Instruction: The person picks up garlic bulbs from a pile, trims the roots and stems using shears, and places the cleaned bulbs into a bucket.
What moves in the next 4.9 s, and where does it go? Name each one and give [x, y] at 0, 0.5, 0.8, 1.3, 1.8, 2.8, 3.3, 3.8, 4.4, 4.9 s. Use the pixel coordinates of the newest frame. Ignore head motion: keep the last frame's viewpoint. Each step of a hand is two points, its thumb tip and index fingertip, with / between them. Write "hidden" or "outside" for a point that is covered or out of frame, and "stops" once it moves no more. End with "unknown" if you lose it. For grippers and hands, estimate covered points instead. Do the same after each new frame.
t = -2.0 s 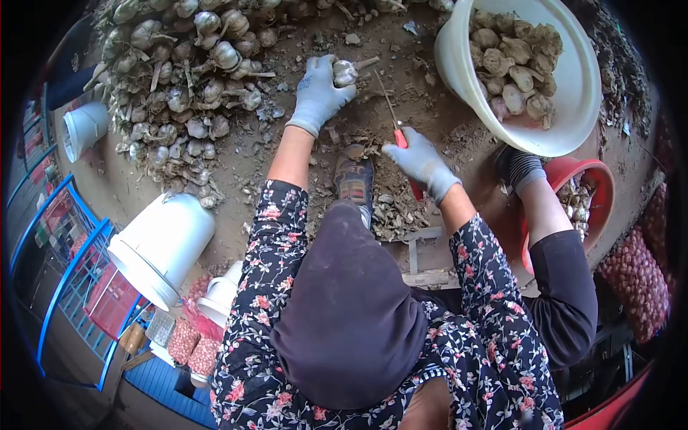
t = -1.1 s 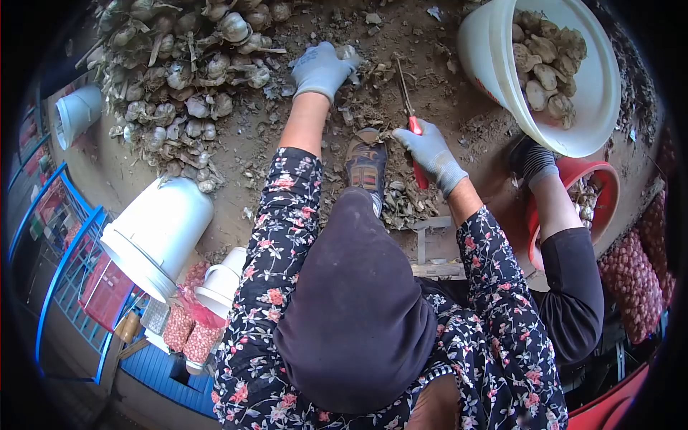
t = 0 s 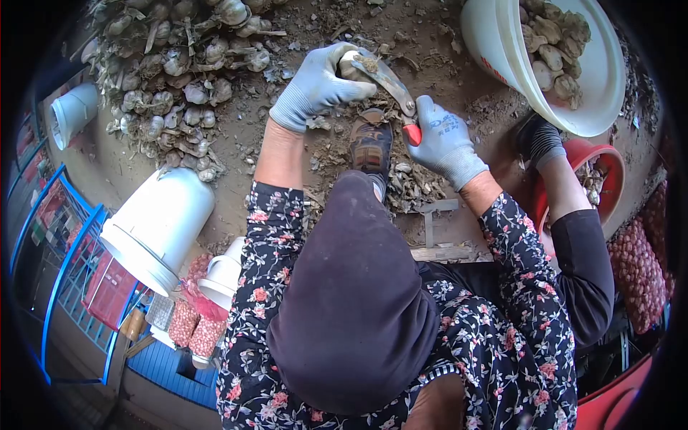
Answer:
red-handled metal shears: [407, 110] [442, 107] [442, 102] [430, 97] [424, 87] [424, 116] [430, 119] [347, 79] [361, 93] [415, 111]
garlic bulb: [356, 66] [579, 61] hidden hidden hidden hidden hidden hidden hidden hidden
garlic bulb: hidden hidden outside [396, 16] [397, 36] [376, 63] hidden hidden hidden hidden
garlic bulb: hidden hidden hidden hidden hidden hidden [231, 10] [245, 38] [288, 53] [303, 76]
left hand: [369, 90]/[368, 63] outside outside [393, 34]/[379, 4] [401, 58]/[394, 21] [396, 88]/[388, 49] [243, 16]/[216, 11] [267, 53]/[226, 17] [304, 66]/[272, 30] [309, 107]/[310, 50]
right hand: [404, 128]/[420, 109] [429, 121]/[441, 124] [431, 113]/[440, 114] [422, 114]/[439, 109] [413, 99]/[430, 92] [417, 132]/[431, 125] [415, 134]/[430, 131] [355, 99]/[356, 62] [369, 120]/[375, 90] [410, 132]/[426, 124]

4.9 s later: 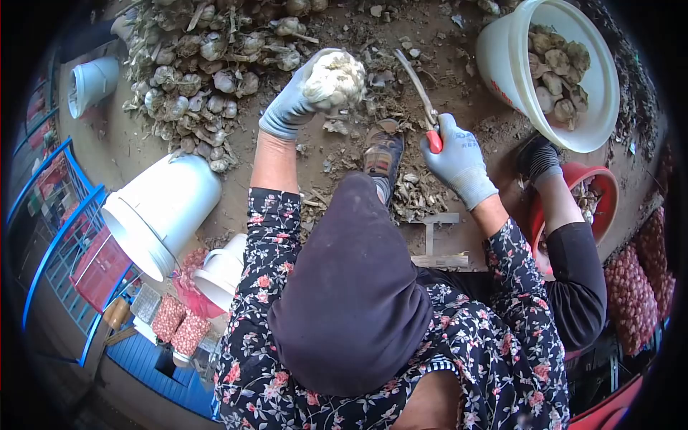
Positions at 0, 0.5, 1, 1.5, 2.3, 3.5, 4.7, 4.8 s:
red-handled metal shears: [431, 121] [406, 120] [412, 145] [419, 130] [473, 131] [383, 111] [420, 133] [419, 130]
garlic bulb: [335, 78] [355, 77] [332, 69] [373, 80] [557, 76] stops
garlic bulb: hidden hidden hidden hidden hidden [328, 83] [362, 95] [363, 94]
left hand: [345, 102]/[349, 54] [378, 103]/[353, 51] [291, 70]/[342, 47] [379, 78]/[379, 65] [368, 118]/[362, 101] [341, 94]/[320, 74] [382, 121]/[370, 77] [379, 118]/[364, 74]
right hand: [425, 140]/[440, 134] [409, 144]/[421, 121] [396, 171]/[399, 156] [401, 150]/[409, 146] [452, 138]/[451, 145] [382, 128]/[393, 119] [416, 153]/[426, 128] [417, 152]/[428, 126]

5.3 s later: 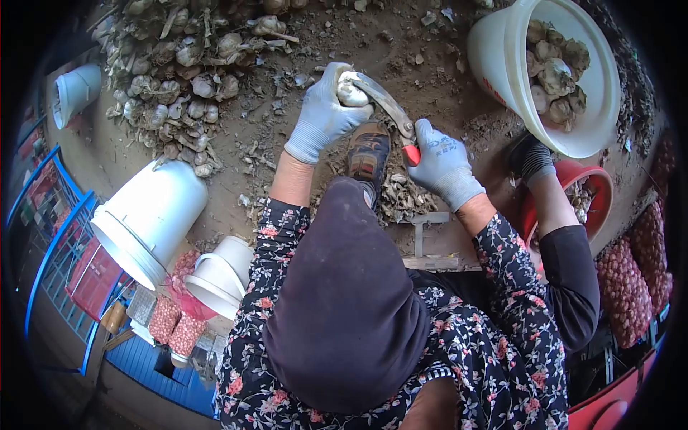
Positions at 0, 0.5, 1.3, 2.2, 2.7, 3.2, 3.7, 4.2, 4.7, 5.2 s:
red-handled metal shears: [406, 132] [432, 130] [345, 103] [392, 109] [409, 117] [430, 124] [359, 109] [383, 130] [392, 120] [391, 135]
garlic bulb: [353, 89] [597, 107] hidden hidden hidden hidden hidden hidden hidden hidden
garlic bulb: hidden hidden [313, 48] [337, 70] [350, 86] [577, 111] hidden hidden hidden hidden
garlic bulb: hidden hidden [288, 55] [288, 55] [288, 55] [284, 53] [320, 77] [322, 77] [336, 79] [347, 76]
left hand: [370, 108]/[353, 71] [301, 3]/[261, 7] [322, 48]/[306, 48] [356, 98]/[340, 66] [375, 109]/[368, 84] [298, 49]/[284, 39] [330, 89]/[312, 67] [326, 91]/[320, 59] [347, 102]/[340, 70] [354, 86]/[337, 58]
right hand: [411, 153]/[420, 135] [421, 142]/[433, 137] [325, 128]/[335, 127] [392, 132]/[410, 104] [413, 139]/[423, 119] [423, 138]/[431, 130] [355, 128]/[371, 121] [372, 149]/[387, 138] [387, 144]/[406, 116] [384, 159]/[404, 146]

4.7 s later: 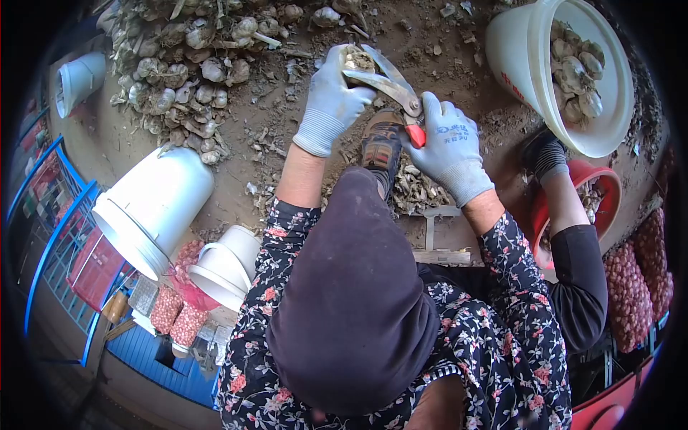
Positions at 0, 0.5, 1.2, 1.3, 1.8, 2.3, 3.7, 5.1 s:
red-handled metal shears: [412, 109] [411, 124] [416, 124] [423, 123] [441, 125] [410, 109] [425, 120] [399, 89]
garlic bulb: [356, 64] [367, 61] [372, 77] [372, 81] hidden hidden hidden hidden
garlic bulb: [326, 17] [326, 17] [326, 17] [326, 17] [355, 9] [342, 51] [377, 72] hidden
garlic bulb: hidden hidden hidden hidden hidden outside outside [358, 16]
left hand: [367, 88]/[360, 55] [373, 73]/[358, 42] [390, 92]/[385, 71] [390, 97]/[389, 81] [380, 16]/outside [352, 63]/[340, 32] [392, 95]/[382, 57] [378, 20]/[370, 17]
right hand: [407, 133]/[426, 106] [403, 149]/[423, 136] [416, 145]/[429, 130] [426, 143]/[438, 132] [430, 138]/[443, 129] [401, 127]/[412, 107] [425, 146]/[442, 123] [379, 109]/[380, 112]

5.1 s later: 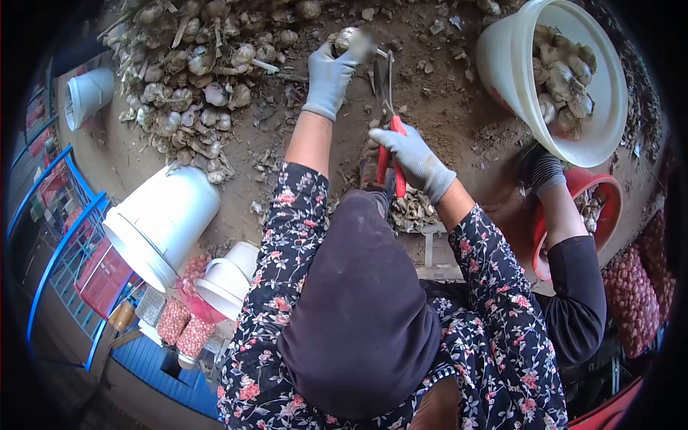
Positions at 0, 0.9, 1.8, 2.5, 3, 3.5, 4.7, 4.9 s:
red-handled metal shears: [388, 112] [424, 111] [434, 141] [352, 129] [380, 135] [377, 138] [391, 146] [413, 142]
garlic bulb: [347, 41] [344, 73] [603, 130] hidden hidden hidden hidden hidden
garlic bulb: hidden hidden hidden [275, 69] [312, 98] [310, 99] [327, 112] [328, 122]
left hand: [365, 44]/[359, 41] [359, 91]/[346, 55] [336, 24]/[311, 14] [284, 74]/[272, 73] [312, 111]/[307, 86] [325, 105]/[302, 95] [343, 132]/[338, 106] [341, 142]/[342, 113]
right hand: [369, 133]/[372, 135] [433, 138]/[441, 105] [427, 154]/[441, 148] [341, 154]/[360, 142] [369, 154]/[380, 159] [380, 160]/[393, 148] [391, 172]/[406, 150] [409, 163]/[422, 149]

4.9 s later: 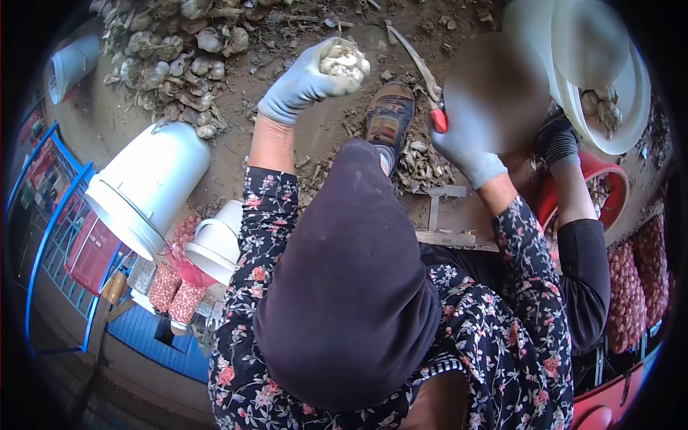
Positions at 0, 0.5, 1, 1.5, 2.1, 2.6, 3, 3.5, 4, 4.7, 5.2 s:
red-handled metal shears: [434, 96] [417, 108] [448, 105] [426, 88] [390, 62] [395, 91] [397, 88] [436, 81] [438, 85] [440, 110] [433, 109]
garlic bulb: [344, 63] [359, 69] [637, 99] hidden hidden hidden hidden hidden hidden hidden hidden
large garlic bulb: hidden hidden hidden outside [304, 16] [320, 49] [336, 38] [354, 45] [357, 65] [362, 73] [360, 64]
left hand: [359, 85]/[359, 56] [373, 94]/[368, 56] [562, 85]/[556, 9] outside [329, 19]/outside [340, 59]/[312, 38] [355, 59]/[320, 19] [370, 71]/[349, 27] [360, 99]/[365, 40] [366, 103]/[372, 52] [371, 94]/[367, 47]
right hand: [428, 118]/[443, 105] [423, 133]/[433, 118] [434, 118]/[448, 119] [419, 106]/[430, 98] [386, 84]/[402, 78] [394, 113]/[409, 101] [396, 115]/[415, 92] [432, 98]/[447, 94] [451, 105]/[452, 73] [451, 134]/[456, 108] [440, 134]/[450, 109]

